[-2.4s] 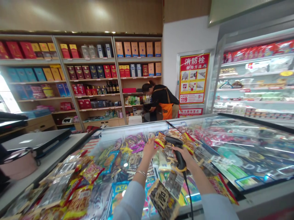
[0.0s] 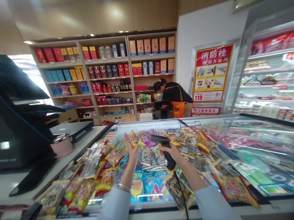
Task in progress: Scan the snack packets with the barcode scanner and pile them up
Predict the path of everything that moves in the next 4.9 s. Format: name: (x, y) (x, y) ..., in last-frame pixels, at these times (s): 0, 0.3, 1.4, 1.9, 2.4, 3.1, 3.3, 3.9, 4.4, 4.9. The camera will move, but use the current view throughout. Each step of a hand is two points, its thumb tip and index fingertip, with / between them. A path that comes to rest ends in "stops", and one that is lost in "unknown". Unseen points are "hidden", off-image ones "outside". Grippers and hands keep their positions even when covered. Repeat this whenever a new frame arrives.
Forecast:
black handheld barcode scanner: (166, 150) (161, 149) (132, 167) (136, 166) (181, 155) (219, 158) (215, 158) (216, 159) (215, 159) (211, 157)
yellow and red snack packet: (134, 138) (123, 141) (90, 151) (88, 152) (86, 154) stops
small clear packet of dark snacks: hidden hidden hidden hidden hidden hidden hidden hidden (188, 150) (163, 147)
right hand: (160, 148)/(161, 149) (154, 146)/(156, 148) (127, 164)/(128, 165) (131, 162)/(131, 164) (172, 151)/(173, 152) (212, 153)/(212, 155) (209, 153)/(208, 154) (209, 153)/(208, 154) (208, 153)/(209, 155) (204, 152)/(204, 155)

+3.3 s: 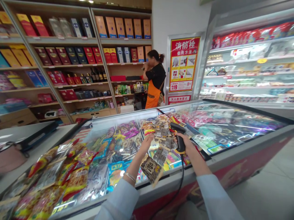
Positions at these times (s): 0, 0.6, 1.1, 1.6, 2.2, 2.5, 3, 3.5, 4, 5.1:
black handheld barcode scanner: (180, 136) (180, 137) (179, 137) (176, 136) (146, 138) (136, 140) (133, 143) (134, 144) (134, 143) (90, 160)
small clear packet of dark snacks: hidden hidden (161, 134) (138, 135) (106, 137) (108, 138) (109, 137) (109, 135) (108, 136) (34, 176)
left hand: (152, 137)/(155, 136) (156, 137)/(156, 133) (163, 137)/(157, 129) (139, 140)/(135, 131) (111, 139)/(102, 134) (112, 140)/(105, 134) (110, 140)/(106, 135) (111, 141)/(106, 135) (110, 141)/(105, 135) (37, 180)/(23, 173)
right hand: (175, 133)/(175, 134) (175, 133)/(175, 134) (174, 133)/(175, 135) (171, 134)/(172, 136) (141, 136)/(142, 137) (130, 139)/(132, 139) (126, 143)/(128, 144) (127, 143)/(129, 144) (127, 143)/(129, 144) (82, 158)/(84, 160)

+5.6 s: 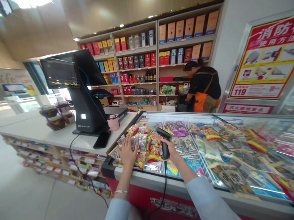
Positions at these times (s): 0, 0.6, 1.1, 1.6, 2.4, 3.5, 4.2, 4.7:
black handheld barcode scanner: (164, 142) (165, 142) (165, 143) (166, 143) (166, 143) (260, 147) (276, 157) (277, 158)
left hand: (136, 143)/(131, 135) (132, 145)/(129, 138) (137, 142)/(134, 136) (138, 138)/(135, 132) (131, 143)/(131, 138) (191, 139)/(190, 131) (226, 155)/(228, 150) (229, 155)/(233, 151)
right hand: (160, 139)/(161, 142) (161, 139)/(161, 143) (161, 139)/(161, 142) (161, 139)/(162, 143) (162, 139)/(162, 142) (252, 142)/(250, 142) (268, 151)/(265, 152) (269, 151)/(265, 152)

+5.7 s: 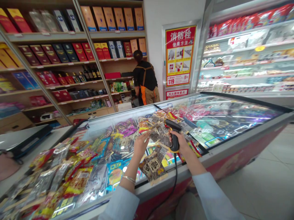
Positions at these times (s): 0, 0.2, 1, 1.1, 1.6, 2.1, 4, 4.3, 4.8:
black handheld barcode scanner: (174, 134) (174, 134) (172, 133) (168, 133) (135, 137) (129, 145) (124, 154) (126, 150) (115, 149)
tan-edged snack packet with black characters: (152, 133) (147, 130) (127, 128) (120, 131) (100, 139) (92, 152) (91, 154) (91, 153) (39, 161)
left hand: (149, 137)/(151, 135) (144, 134)/(145, 133) (123, 132)/(121, 130) (118, 136)/(115, 133) (101, 143)/(99, 139) (92, 144)/(94, 148) (89, 149)/(92, 139) (89, 149)/(92, 140) (59, 155)/(58, 146)
right hand: (170, 131)/(170, 132) (169, 131)/(170, 132) (167, 130)/(168, 130) (163, 130)/(163, 130) (129, 135)/(130, 134) (123, 144)/(123, 143) (116, 157)/(121, 158) (119, 152)/(121, 152) (107, 150)/(111, 150)

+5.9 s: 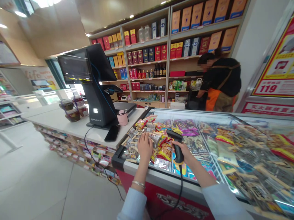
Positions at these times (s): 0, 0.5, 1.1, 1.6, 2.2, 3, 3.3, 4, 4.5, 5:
black handheld barcode scanner: (177, 144) (178, 144) (189, 145) (293, 153) outside outside outside outside outside (237, 151)
tan-edged snack packet with black characters: (153, 139) (144, 141) hidden hidden hidden hidden hidden hidden hidden hidden
small clear packet of dark snacks: hidden hidden hidden hidden hidden hidden (238, 155) (234, 151) (215, 131) (185, 129)
left hand: (149, 139)/(149, 133) (143, 144)/(141, 138) (143, 143)/(140, 138) (200, 136)/(194, 129) (228, 146)/(224, 139) (246, 159)/(245, 154) (244, 159)/(234, 150) (238, 159)/(234, 140) (220, 136)/(210, 120) (187, 134)/(183, 121)
right hand: (172, 142)/(172, 143) (172, 142)/(172, 143) (184, 141)/(184, 143) (278, 145)/(274, 146) outside outside/(293, 163) outside (293, 160)/(291, 163) (293, 154)/(288, 155) (227, 148)/(226, 149)

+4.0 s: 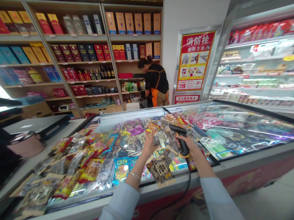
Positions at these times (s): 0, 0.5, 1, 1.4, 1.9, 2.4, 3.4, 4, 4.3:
black handheld barcode scanner: (181, 139) (177, 138) (143, 145) (137, 150) (138, 149) (137, 149) (99, 153) (97, 156) (98, 155)
small clear packet of dark snacks: (155, 141) (138, 130) (117, 134) (114, 135) (108, 134) (106, 134) (47, 163) (53, 166) hidden
left hand: (158, 146)/(155, 131) (141, 133)/(134, 121) (119, 139)/(114, 127) (117, 138)/(112, 128) (111, 137)/(106, 128) (109, 137)/(103, 128) (53, 160)/(47, 152) (57, 162)/(59, 155) (56, 162)/(63, 157)
right hand: (176, 136)/(176, 138) (170, 134)/(171, 135) (136, 145)/(139, 146) (131, 151)/(134, 152) (133, 151)/(135, 152) (133, 152)/(135, 153) (92, 152)/(94, 155) (91, 155)/(93, 156) (91, 154)/(94, 156)

